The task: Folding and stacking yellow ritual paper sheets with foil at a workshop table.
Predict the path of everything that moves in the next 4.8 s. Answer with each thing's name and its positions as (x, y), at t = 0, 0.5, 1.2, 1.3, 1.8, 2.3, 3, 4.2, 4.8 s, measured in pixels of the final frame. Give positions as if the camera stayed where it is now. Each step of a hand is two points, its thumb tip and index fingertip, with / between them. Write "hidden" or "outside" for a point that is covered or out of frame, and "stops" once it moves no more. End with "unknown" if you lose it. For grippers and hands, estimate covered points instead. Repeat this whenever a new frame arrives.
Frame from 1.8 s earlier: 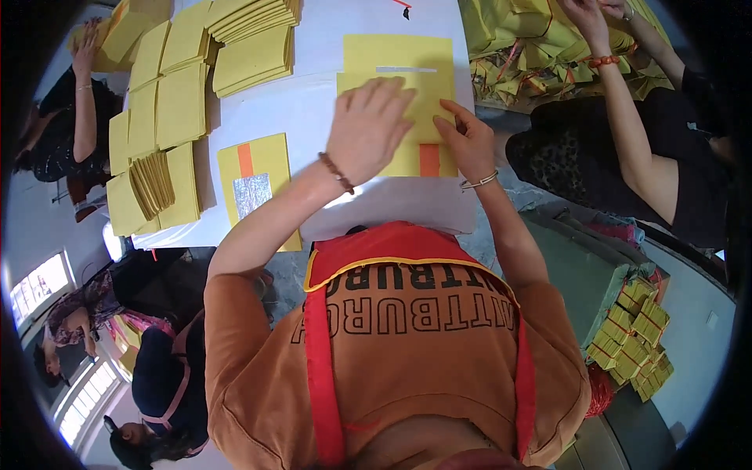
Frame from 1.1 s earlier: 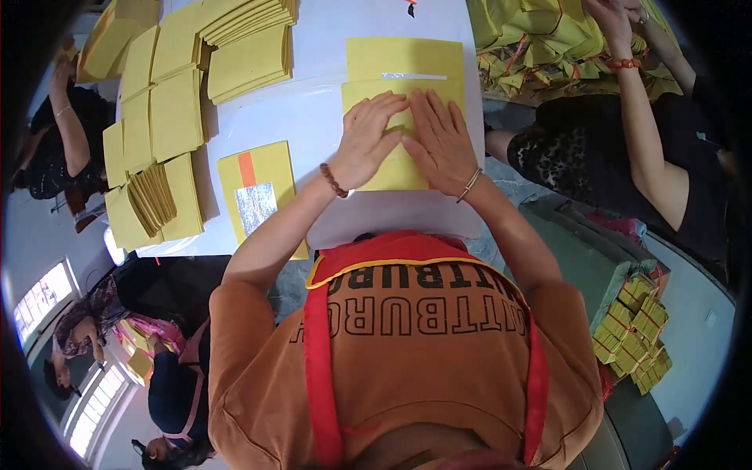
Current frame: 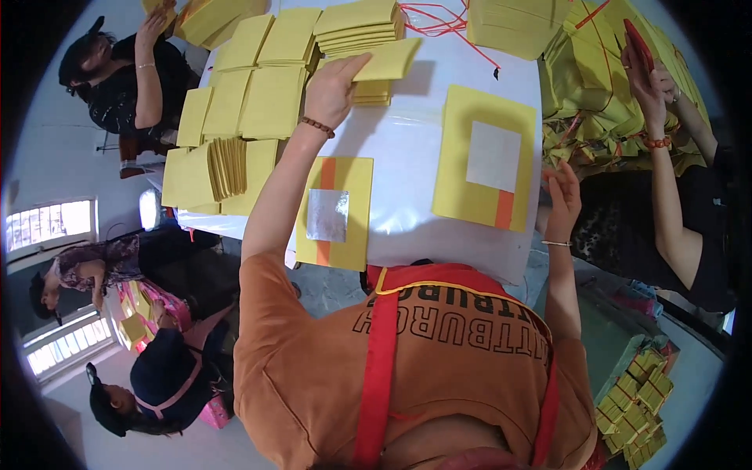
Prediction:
yellow foil paper sheets: (374, 61) (354, 75) (354, 74) (353, 74) stops
single yellow foil sheet: (486, 156) (486, 156) (486, 156) (486, 156) (489, 157) (488, 153) (486, 153) (378, 211) (378, 211)
left hand: (358, 79)/(370, 57) (346, 97)/(359, 73) (346, 103)/(356, 72) (349, 102)/(358, 70) (461, 217)/(476, 201) (464, 188)/(458, 186) (468, 218)/(482, 196) (440, 177)/(455, 163) (453, 125)/(439, 135)
right hand: (553, 180)/(560, 161) (526, 181)/(525, 169) (512, 194)/(514, 183) (509, 193)/(511, 183) (518, 189)/(514, 180) (529, 187)/(516, 174) (520, 189)/(515, 177) (517, 187)/(518, 176) (518, 167)/(521, 145)

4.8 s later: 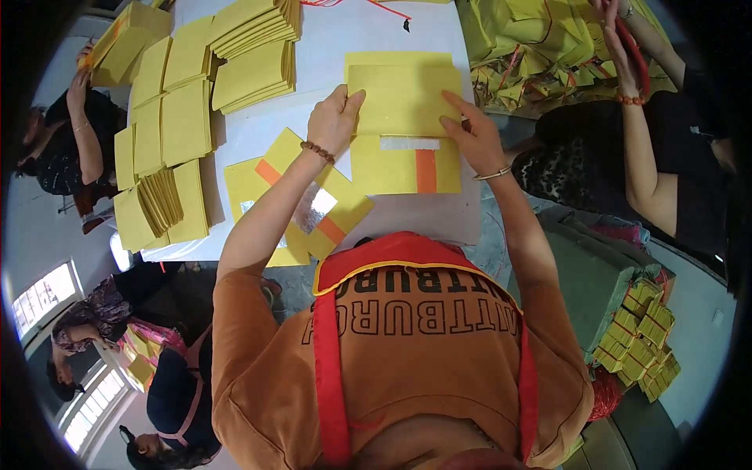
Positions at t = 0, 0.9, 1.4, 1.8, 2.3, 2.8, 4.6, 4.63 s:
thin pile of yellow foil sheets: (249, 208) (249, 208) (249, 208) (249, 208) (249, 208) (249, 208) (243, 239) (243, 240)
yellow foil paper sheets: (402, 101) (409, 91) (403, 94) (401, 97) (408, 102) (344, 51) hidden hidden
left hand: (361, 93)/(352, 106) (374, 85)/(356, 56) (413, 127)/(420, 92) (392, 103)/(392, 67) (405, 140)/(420, 100) (304, 73)/(324, 47) (257, 224)/(235, 214) (260, 224)/(237, 213)
right hand: (445, 120)/(445, 95) (443, 102)/(445, 85) (403, 127)/(400, 89) (394, 126)/(402, 84) (408, 112)/(416, 67) (507, 113)/(506, 99) (320, 214)/(322, 181) (318, 215)/(320, 183)

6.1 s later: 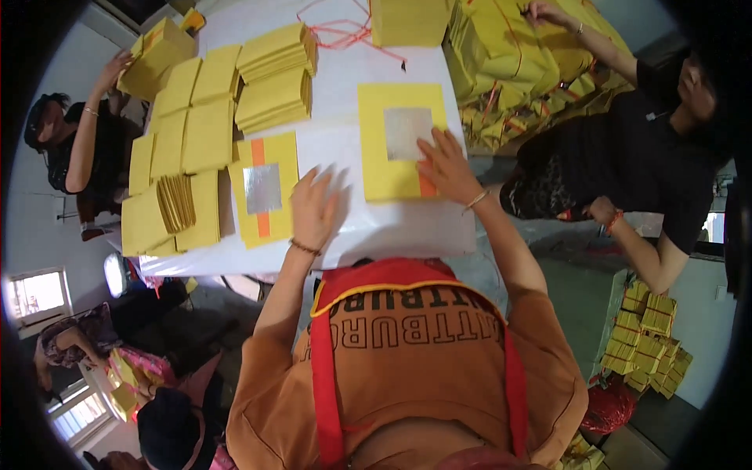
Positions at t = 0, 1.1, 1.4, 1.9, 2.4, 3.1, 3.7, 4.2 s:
yellow foil paper sheets: (405, 137) (404, 136) (405, 137) (403, 137) (405, 134) (407, 155) (402, 147) (402, 146)
left hand: (334, 198)/(327, 175) (386, 177)/(383, 176) (385, 176)/(384, 179) (385, 175)/(384, 176) (376, 179)/(381, 147) (367, 186)/(377, 176) (370, 153)/(365, 157) (369, 157)/(355, 141)
right hand: (422, 169)/(423, 141) (447, 151)/(431, 148) (447, 150)/(432, 145) (454, 151)/(433, 154) (436, 165)/(432, 154) (444, 189)/(437, 176) (435, 157)/(437, 139) (434, 153)/(437, 137)

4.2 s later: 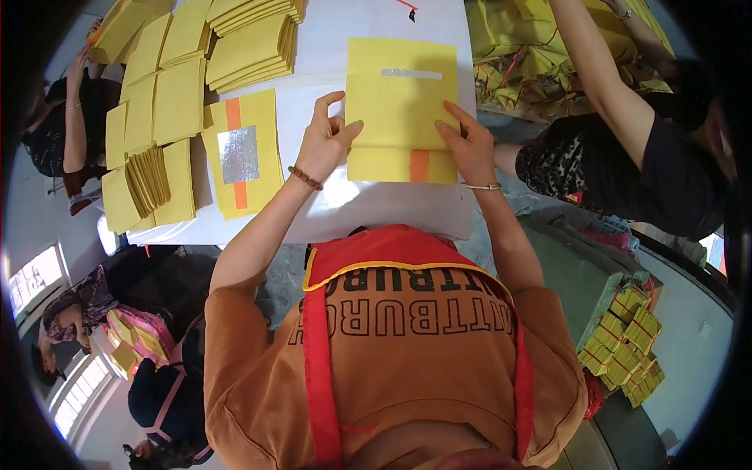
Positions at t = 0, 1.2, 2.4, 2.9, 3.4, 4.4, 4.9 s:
yellow foil paper sheets: (401, 113) (401, 112) (402, 115) (309, 42) (258, 46) (251, 44) (243, 48)
left hand: (358, 124)/(344, 103) (405, 137)/(408, 97) (400, 148)/(411, 119) (284, 56)/(298, 28) (253, 59)/(260, 39) (258, 77)/(260, 35) (385, 173)/(394, 156)
right hand: (440, 124)/(445, 104) (401, 142)/(410, 99) (416, 124)/(423, 81) unknown

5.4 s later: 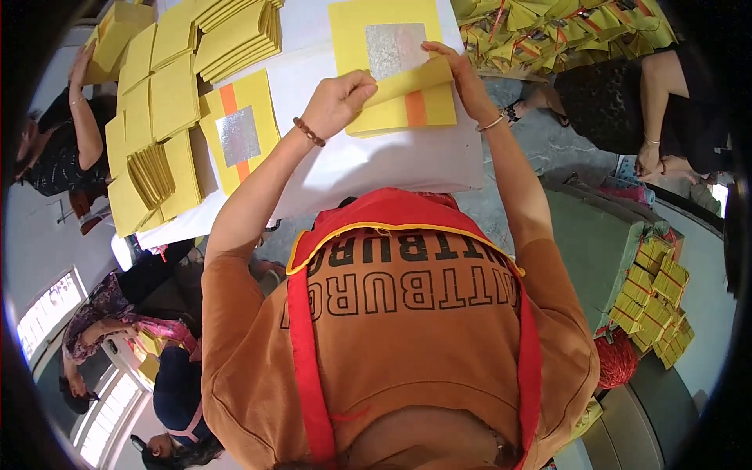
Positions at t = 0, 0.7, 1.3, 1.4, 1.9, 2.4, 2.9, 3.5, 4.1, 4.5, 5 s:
yellow foil paper sheets: (392, 54) (398, 73) (390, 74) (390, 75) (387, 71) (388, 71) (391, 68) (401, 51) (238, 29) (243, 37) (231, 37)
left hand: (373, 89)/(370, 93) (332, 108)/(357, 88) (350, 97)/(349, 105) (350, 95)/(349, 104) (346, 85)/(337, 77) (403, 101)/(408, 71) (393, 101)/(393, 64) (381, 70)/(390, 51) (232, 50)/(241, 25) (252, 66)/(247, 33) (258, 55)/(259, 20)
right hand: (448, 56)/(426, 49) (450, 94)/(434, 83) (435, 86)/(438, 64) (433, 88)/(437, 65) (432, 82)/(437, 63) (421, 87)/(432, 52) (401, 100)/(409, 60) (467, 45)/(450, 35) (449, 75)/(445, 62) (445, 74)/(440, 57) (447, 82)/(446, 64)

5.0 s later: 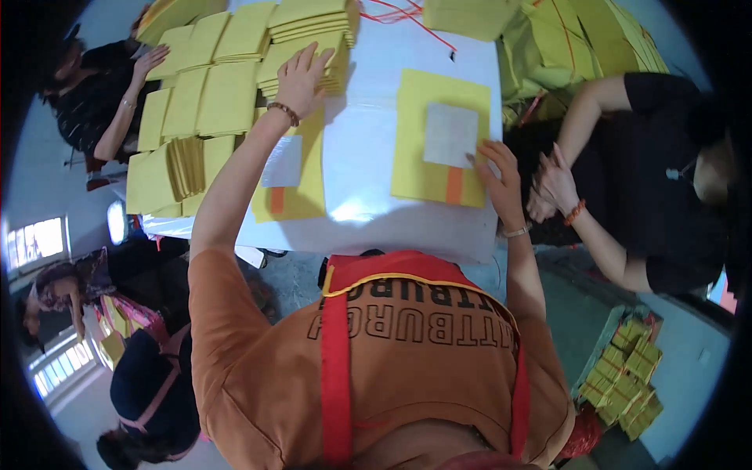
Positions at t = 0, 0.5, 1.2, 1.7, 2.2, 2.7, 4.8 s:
yellow foil paper sheets: (447, 136) (446, 134) (445, 134) (448, 130) (448, 157) (434, 151) (443, 132)
left hand: (321, 88)/(334, 55) (420, 193)/(429, 176) (417, 166)/(414, 167) (411, 160)/(416, 154) (388, 175)/(410, 165) (398, 155)/(400, 161) (427, 141)/(434, 128)
right hand: (483, 165)/(486, 148) (473, 162)/(469, 157) (495, 154)/(471, 156) (469, 166)/(472, 150) (479, 193)/(475, 183) (474, 159)/(476, 154) (505, 145)/(505, 126)

